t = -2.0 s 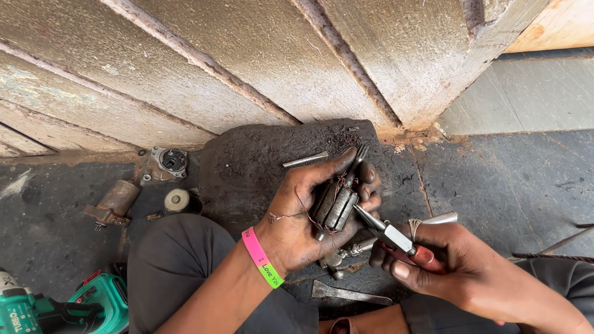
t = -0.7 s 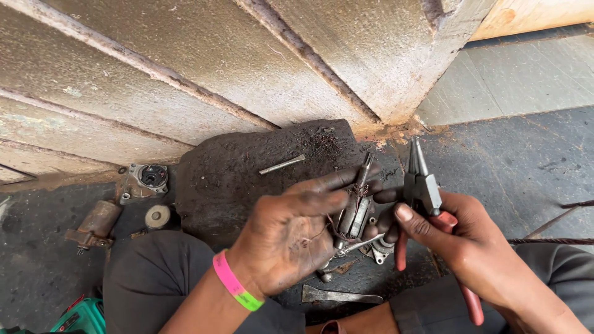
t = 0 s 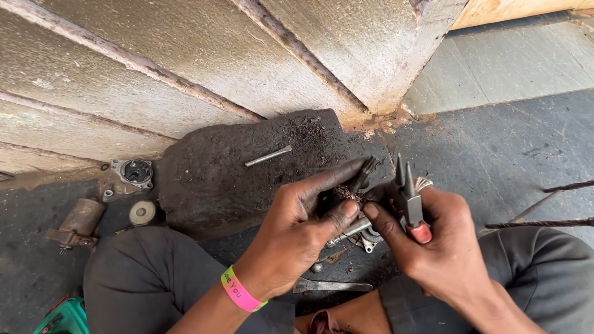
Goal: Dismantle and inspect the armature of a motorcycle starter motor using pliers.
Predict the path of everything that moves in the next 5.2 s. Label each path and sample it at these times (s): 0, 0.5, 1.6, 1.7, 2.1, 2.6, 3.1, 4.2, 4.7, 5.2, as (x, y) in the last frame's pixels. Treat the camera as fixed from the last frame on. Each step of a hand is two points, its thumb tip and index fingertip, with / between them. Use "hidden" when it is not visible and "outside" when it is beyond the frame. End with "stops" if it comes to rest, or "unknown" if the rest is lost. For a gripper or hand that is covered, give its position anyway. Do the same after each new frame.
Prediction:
starter motor armature: (347, 195) (351, 196) (289, 178) (294, 185) (316, 196) (313, 194) (317, 199) (318, 195) (308, 193) (312, 193)
red-handled pliers: (413, 212) (399, 209) (370, 250) (360, 264) (351, 259) (353, 256) (342, 255) (334, 252) (331, 255) (339, 255)
left hand: (360, 207)/(366, 167) (365, 211)/(362, 170) (256, 145)/(312, 158) (259, 148)/(317, 161) (282, 153)/(341, 176) (280, 153)/(336, 172) (291, 151)/(346, 178) (293, 161)/(336, 176) (283, 153)/(330, 174) (290, 155)/(329, 177)
right hand: (370, 214)/(380, 209) (370, 210)/(377, 220) (415, 287)/(345, 262) (408, 294)/(356, 276) (390, 288)/(350, 270) (394, 286)/(358, 267) (385, 288)/(313, 288) (371, 284)/(302, 272) (370, 284)/(313, 283) (377, 285)/(315, 275)

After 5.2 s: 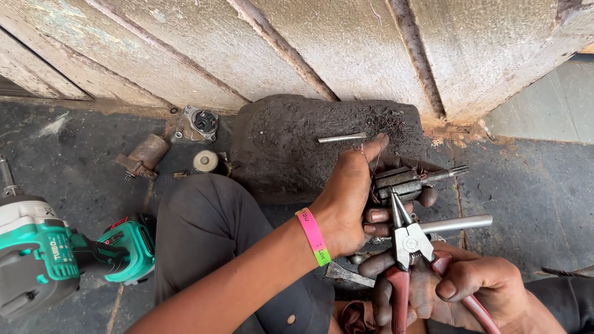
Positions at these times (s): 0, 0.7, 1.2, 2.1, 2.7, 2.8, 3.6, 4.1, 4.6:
starter motor armature: (399, 183) (397, 187) (383, 178) (378, 178) (379, 171) (382, 172) (384, 177) (396, 189) (394, 187)
red-handled pliers: (414, 252) (410, 242) (401, 233) (403, 211) (426, 219) (423, 225) (425, 212) (418, 240) (412, 241)
left hand: (384, 139)/(424, 171) (384, 140)/(415, 178) (368, 134)/(392, 169) (369, 157)/(385, 173) (376, 153)/(384, 166) (378, 154)/(389, 167) (382, 162)/(388, 174) (395, 165)/(408, 181) (400, 168)/(412, 186)
right hand: (456, 293)/(379, 265) (436, 277)/(376, 260) (418, 259)/(399, 250) (397, 237)/(416, 203) (422, 243)/(439, 235) (421, 251)/(434, 243) (423, 233)/(424, 196) (419, 266)/(424, 250) (417, 263)/(405, 241)

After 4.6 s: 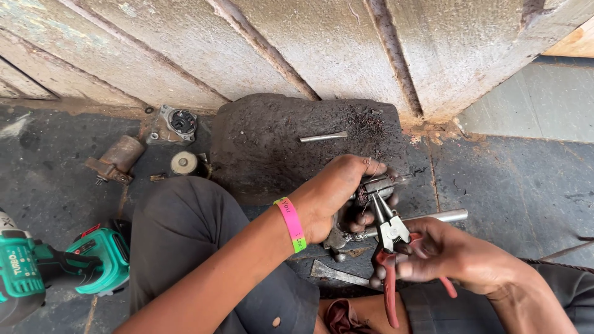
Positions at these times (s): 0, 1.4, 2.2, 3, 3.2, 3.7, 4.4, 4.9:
starter motor armature: (377, 186) (375, 179) (380, 186) (375, 176) (398, 188) (374, 180) (382, 193) (384, 183)
red-handled pliers: (394, 239) (403, 213) (412, 228) (392, 226) (402, 240) (393, 221) (434, 213) (430, 199)
left hand: (382, 168)/(394, 185) (374, 157)/(381, 175) (376, 166)/(381, 183) (368, 153)/(380, 167) (396, 164)/(407, 178) (377, 160)/(384, 170) (391, 160)/(401, 179) (373, 158)/(382, 174)
right hand: (399, 261)/(387, 239) (389, 229)/(399, 242) (383, 238)/(393, 218) (383, 252)/(388, 224) (387, 261)/(385, 254) (391, 236)/(408, 226) (447, 227)/(456, 208) (434, 219)/(451, 209)

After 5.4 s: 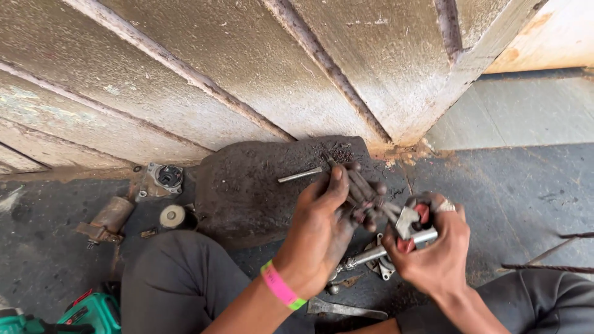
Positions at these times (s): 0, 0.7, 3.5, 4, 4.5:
starter motor armature: (357, 188) (342, 166) (344, 198) (340, 193) (337, 192)
red-handled pliers: (407, 223) (372, 261) hidden (364, 244) (366, 240)
left hand: (338, 171)/(360, 174) (339, 164)/(344, 146) (326, 161)/(361, 197) (333, 167)/(341, 193) (343, 174)/(345, 192)
right hand: (394, 233)/(415, 227) (381, 291)/(360, 278) unknown

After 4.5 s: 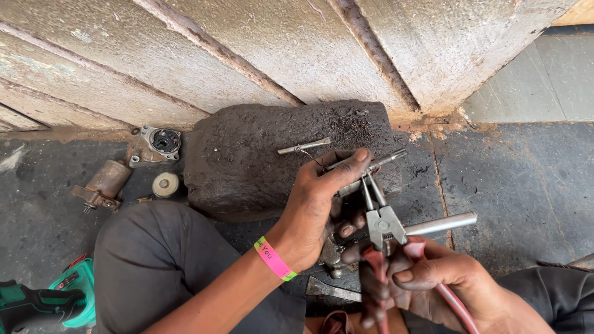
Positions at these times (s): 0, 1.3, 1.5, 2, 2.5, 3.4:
starter motor armature: (355, 176) (350, 187) (352, 196) (348, 205) (355, 203) (351, 199)
red-handled pliers: (388, 236) (425, 239) (416, 275) (398, 288) (395, 274) (394, 264)
left hand: (364, 154)/(366, 176) (323, 138)/(368, 184) (332, 136)/(374, 193) (343, 144)/(377, 206) (366, 163)/(365, 209) (367, 166)/(349, 209)
right hand: (411, 278)/(360, 264) (426, 262)/(389, 259) (425, 304)/(397, 288) (412, 315)/(390, 301) (394, 302)/(377, 287) (393, 299)/(390, 285)

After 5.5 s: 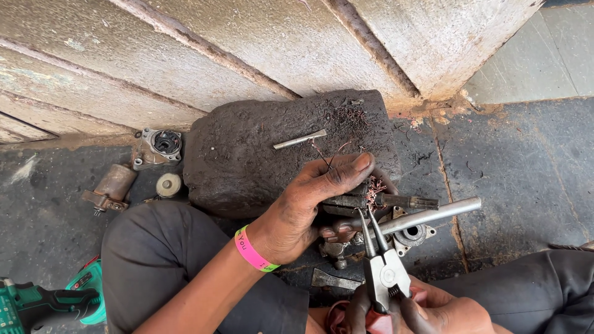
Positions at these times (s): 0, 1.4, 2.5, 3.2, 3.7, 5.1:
starter motor armature: (355, 198) (352, 174) (382, 197) (327, 164) (324, 167) (346, 174)
red-handled pliers: (388, 283) (364, 247) (394, 251) (364, 241) (416, 234) (450, 199)
left hand: (360, 161)/(380, 190) (340, 146)/(380, 160) (384, 194)/(393, 194) (329, 186)/(351, 132) (351, 187)/(332, 164) (375, 183)/(349, 161)
right hand: (379, 321)/(363, 327) (376, 265)/(384, 240) (399, 212)/(406, 194) (372, 256)/(380, 240) (431, 210)/(409, 212) (452, 189)/(429, 192)

